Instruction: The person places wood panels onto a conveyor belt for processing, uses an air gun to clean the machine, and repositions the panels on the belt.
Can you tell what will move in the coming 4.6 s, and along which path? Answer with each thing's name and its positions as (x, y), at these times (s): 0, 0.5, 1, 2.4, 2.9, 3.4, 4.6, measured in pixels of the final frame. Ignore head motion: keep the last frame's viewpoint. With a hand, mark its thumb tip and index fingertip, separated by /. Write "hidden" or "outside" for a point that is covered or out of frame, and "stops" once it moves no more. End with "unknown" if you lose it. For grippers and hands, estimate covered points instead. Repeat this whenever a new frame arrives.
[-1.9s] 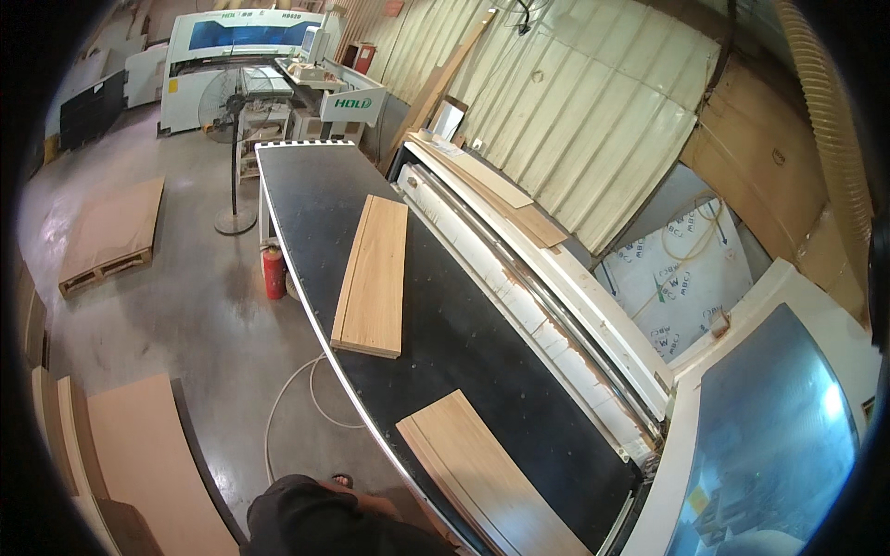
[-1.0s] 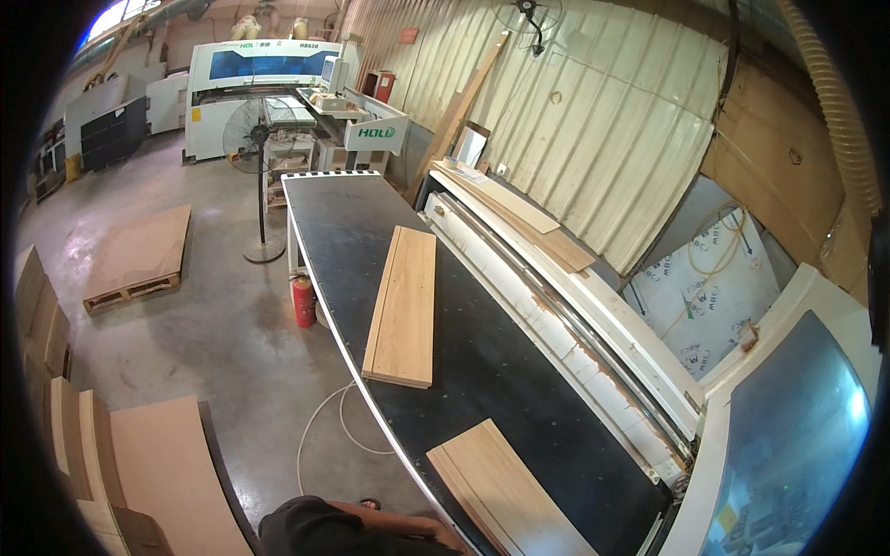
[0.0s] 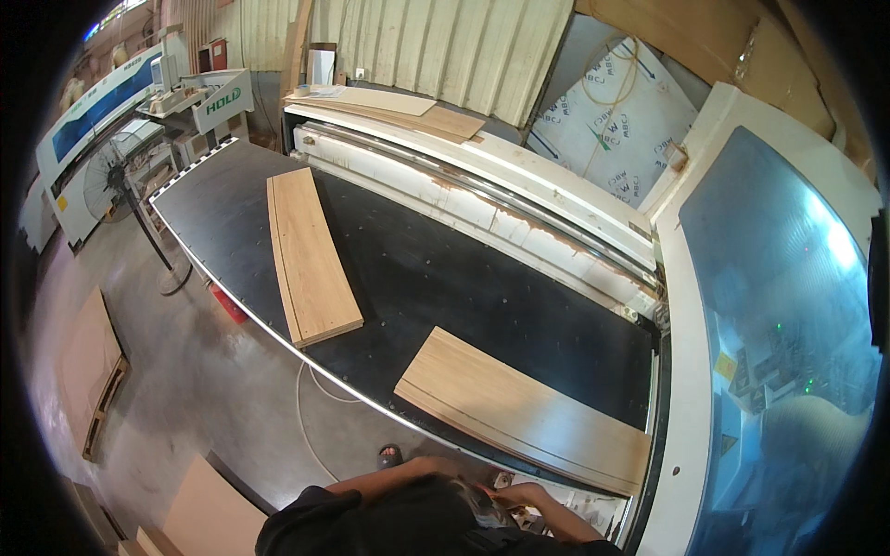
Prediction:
yellow air gun: hidden (509, 494) (514, 499) (526, 442) (557, 442) (515, 460) (605, 497)
grooved light wood panel: hidden hidden (662, 338) (662, 338) (662, 338) (662, 338) (607, 312)
left hand: (462, 489)/(467, 484) (449, 471)/(459, 459) (427, 472)/(434, 473) (406, 400)/(419, 401) (474, 363)/(478, 346) (472, 360)/(475, 353) (568, 338)/(576, 310)
right hand: (496, 509)/(500, 513) (502, 514)/(502, 515) (500, 512)/(504, 516) (507, 445)/(509, 452) (546, 437)/(551, 444) (502, 460)/(505, 463) (600, 485)/(596, 493)

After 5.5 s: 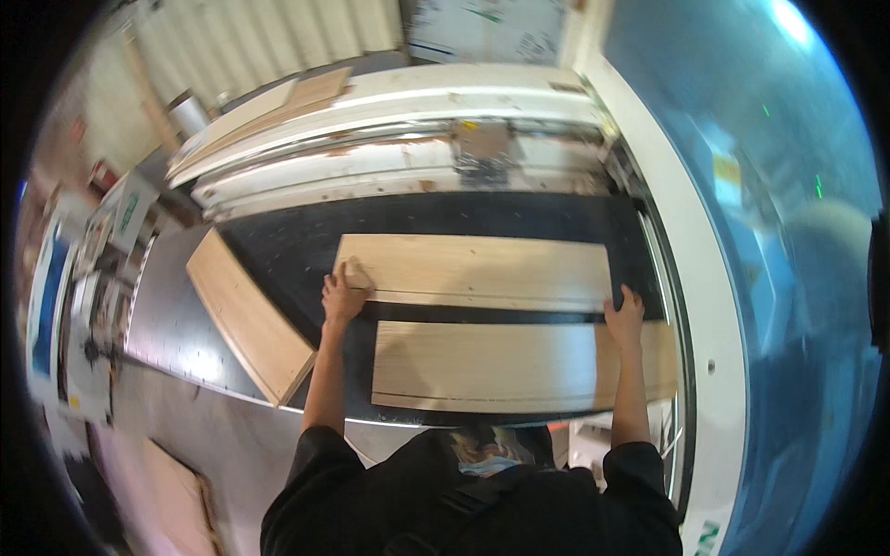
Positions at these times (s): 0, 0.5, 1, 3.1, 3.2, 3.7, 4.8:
grooved light wood panel: (473, 271) (455, 284) (382, 301) (242, 317) stops
grooved light wood panel: (526, 366) (526, 366) (526, 366) (531, 241) (531, 239) (549, 209) (557, 208)
left hand: (369, 293)/(341, 262) (339, 282)/(324, 278) (290, 322)/(269, 311) (417, 291)/(415, 258) (418, 286)/(416, 254) (443, 245)/(446, 227) (483, 232)/(472, 203)
right hand: (606, 304)/(622, 288) (606, 270)/(613, 282) (532, 279)/(533, 281) (541, 278)/(542, 253) (541, 272)/(542, 247) (568, 240)/(575, 218) (575, 234)/(614, 220)

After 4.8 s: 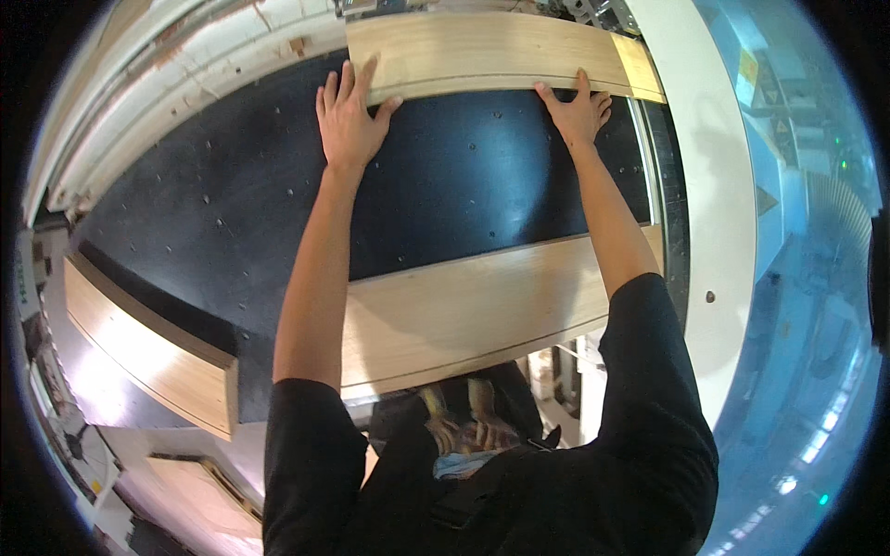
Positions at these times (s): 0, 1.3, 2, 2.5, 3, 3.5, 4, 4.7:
yellow air gun: (632, 370) (632, 370) (632, 370) (627, 355) (563, 319) (585, 350) (592, 344) (641, 313)
grooved light wood panel: (508, 53) (512, 51) (603, 67) stops
left hand: (397, 97)/(375, 58) (390, 106)/(343, 78) (391, 140)/(352, 108) (414, 164)/(390, 140) (449, 258)/(433, 243) (421, 247)/(411, 248) (430, 252)/(417, 250) (412, 246)/(404, 238)

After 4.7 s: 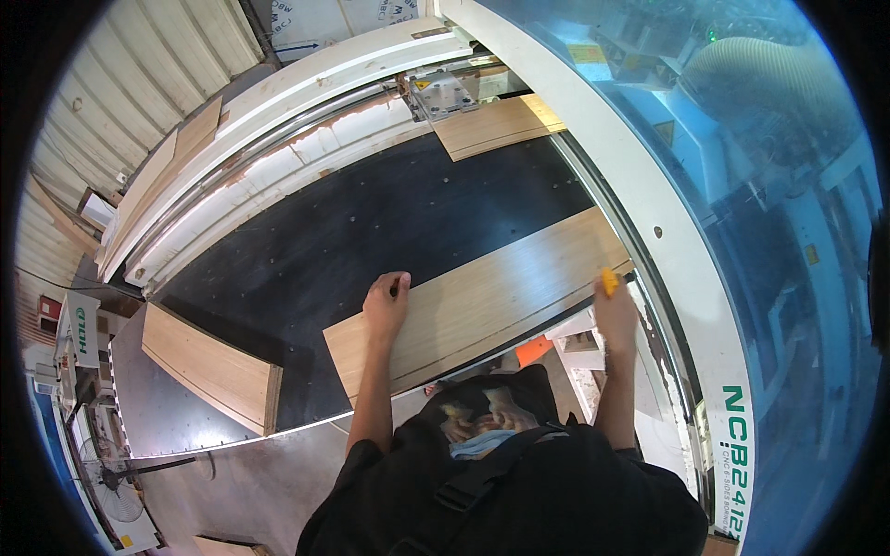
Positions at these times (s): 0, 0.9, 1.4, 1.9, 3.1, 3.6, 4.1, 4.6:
yellow air gun: (609, 282) (495, 329) (485, 324) (519, 364) (514, 355) (508, 356) (509, 361) (507, 364)
left hand: (405, 276)/(403, 276) (387, 274)/(399, 251) (503, 353)/(503, 318) (517, 382)/(527, 350) (511, 373)/(518, 340) (508, 371)/(511, 344) (505, 378)/(510, 348) (503, 382)/(508, 352)
right hand: (599, 280)/(613, 278) (480, 335)/(488, 326) (482, 335)/(477, 282) (504, 267)/(521, 288) (470, 301)/(492, 303) (467, 302)/(489, 309) (468, 305)/(491, 312) (471, 304)/(475, 300)

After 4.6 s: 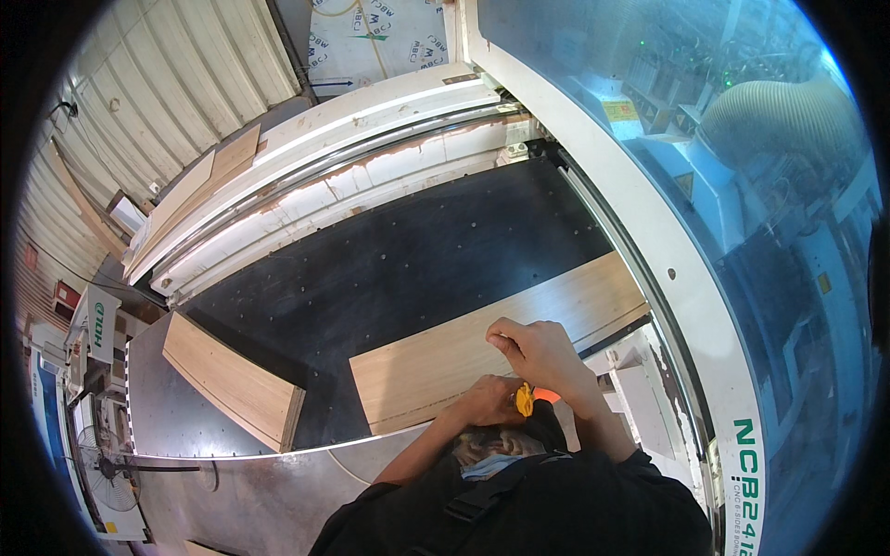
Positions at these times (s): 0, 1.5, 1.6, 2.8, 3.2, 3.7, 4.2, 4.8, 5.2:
yellow air gun: (524, 400) (525, 402) (525, 402) (523, 391) (520, 384) stops
right hand: (493, 341)/(497, 337) (492, 343)/(518, 353) (493, 343)/(517, 353) (508, 332)/(508, 329) (526, 328)/(524, 319) stops

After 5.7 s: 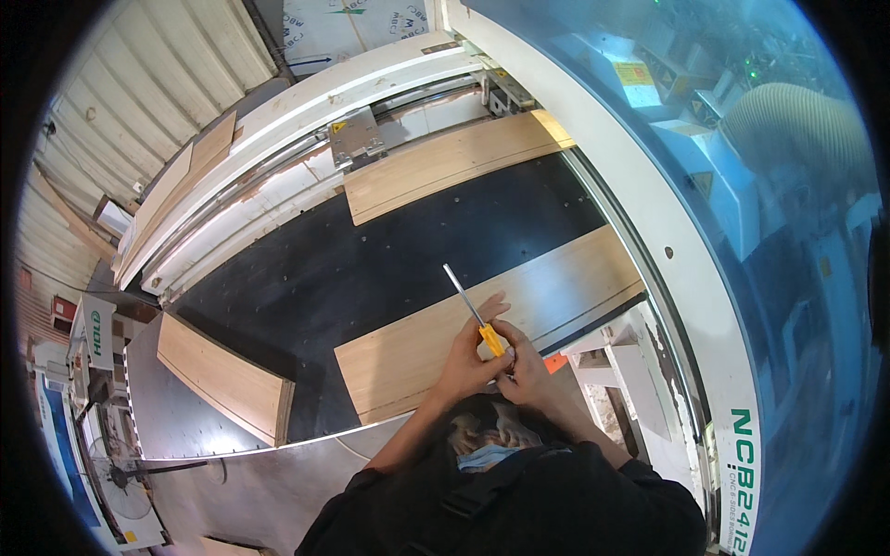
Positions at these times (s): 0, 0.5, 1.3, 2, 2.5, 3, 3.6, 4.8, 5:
yellow air gun: (491, 339) (600, 294) (584, 287) (643, 315) (652, 369) hidden hidden (628, 391) (628, 391)
grooved light wood panel: (462, 157) (462, 157) (463, 181) (449, 207) (438, 229) (438, 226) (416, 276) (219, 394) (216, 388)
left hand: (509, 353)/(501, 306) (502, 279)/(494, 239) (445, 230)/(428, 199) unknown
right hand: (494, 369)/(498, 325) (585, 310)/(590, 299) (572, 302)/(579, 299) (633, 319)/(643, 311) (654, 360)/(666, 351) (559, 207)/(571, 189) (549, 212)/(557, 221) (416, 376)/(418, 377) (418, 368)/(420, 371)

